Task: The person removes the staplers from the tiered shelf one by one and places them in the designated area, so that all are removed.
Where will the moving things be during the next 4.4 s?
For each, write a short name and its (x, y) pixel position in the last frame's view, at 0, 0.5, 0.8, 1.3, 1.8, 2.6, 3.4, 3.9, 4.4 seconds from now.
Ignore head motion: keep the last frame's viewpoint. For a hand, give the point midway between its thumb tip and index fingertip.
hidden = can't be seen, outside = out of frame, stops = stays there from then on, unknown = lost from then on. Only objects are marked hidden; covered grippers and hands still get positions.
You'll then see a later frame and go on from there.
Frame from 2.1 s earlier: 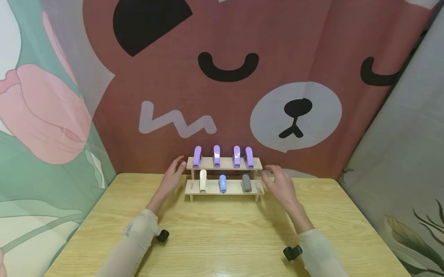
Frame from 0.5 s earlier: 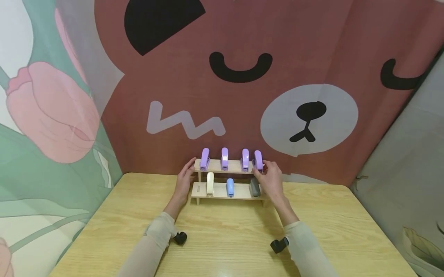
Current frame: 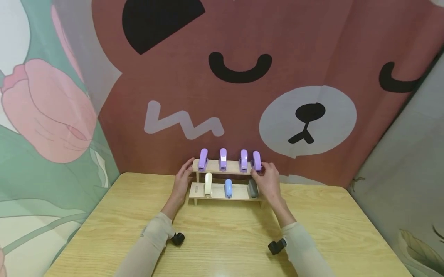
purple stapler: (257, 161) (257, 161) (257, 160) (257, 161) (261, 158) (278, 163) (303, 170) (317, 175) (323, 184)
right hand: (257, 167) (257, 168) (257, 167) (257, 167) (260, 164) (277, 169) (303, 175) (317, 180) (321, 188)

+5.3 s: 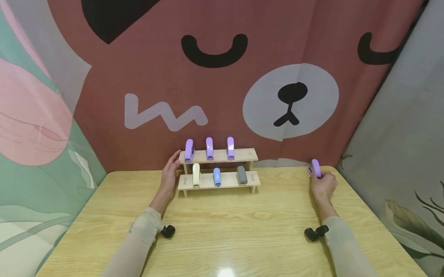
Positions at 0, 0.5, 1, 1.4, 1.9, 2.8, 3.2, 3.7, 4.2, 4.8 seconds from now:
right hand: (318, 174) (321, 174) (317, 159) (304, 151) (278, 148) (237, 154) (232, 152) stops

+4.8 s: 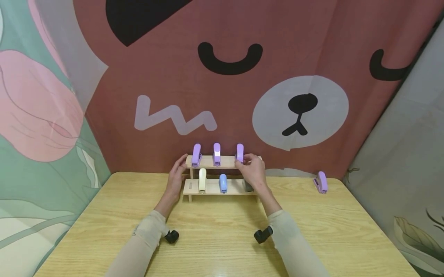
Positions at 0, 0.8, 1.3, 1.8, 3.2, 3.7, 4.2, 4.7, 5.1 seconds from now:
purple stapler: (240, 153) (251, 150) (257, 151) (262, 152) (297, 173) (305, 180) stops
right hand: (241, 161) (251, 156) (257, 157) (263, 158) (299, 179) (308, 186) (312, 187) (311, 188) (315, 188)

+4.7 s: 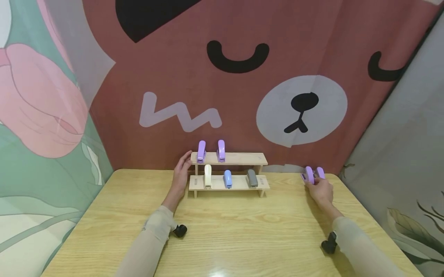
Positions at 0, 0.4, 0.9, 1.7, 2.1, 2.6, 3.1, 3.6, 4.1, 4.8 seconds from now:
right hand: (311, 183) (315, 183) (315, 180) (292, 174) (275, 170) (257, 168) (242, 166) (229, 162) (222, 159) (223, 160)

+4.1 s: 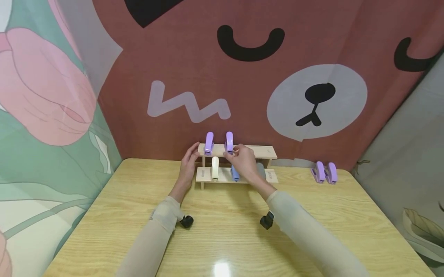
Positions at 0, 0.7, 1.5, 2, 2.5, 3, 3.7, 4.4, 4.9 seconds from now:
purple stapler: (229, 142) (230, 142) (231, 143) (235, 144) (251, 147) (268, 154) (290, 160) (306, 166) (308, 168)
right hand: (230, 152) (230, 153) (233, 154) (237, 154) (250, 158) (270, 167) (290, 172) (304, 176) (309, 179)

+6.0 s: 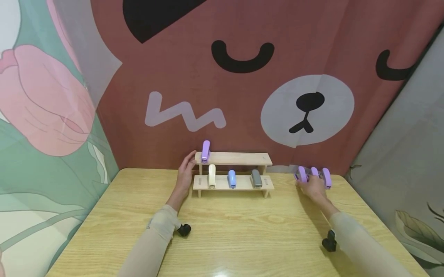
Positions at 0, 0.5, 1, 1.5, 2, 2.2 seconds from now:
right hand: (304, 184) (306, 173) (297, 168) (278, 165) (254, 161) (246, 158)

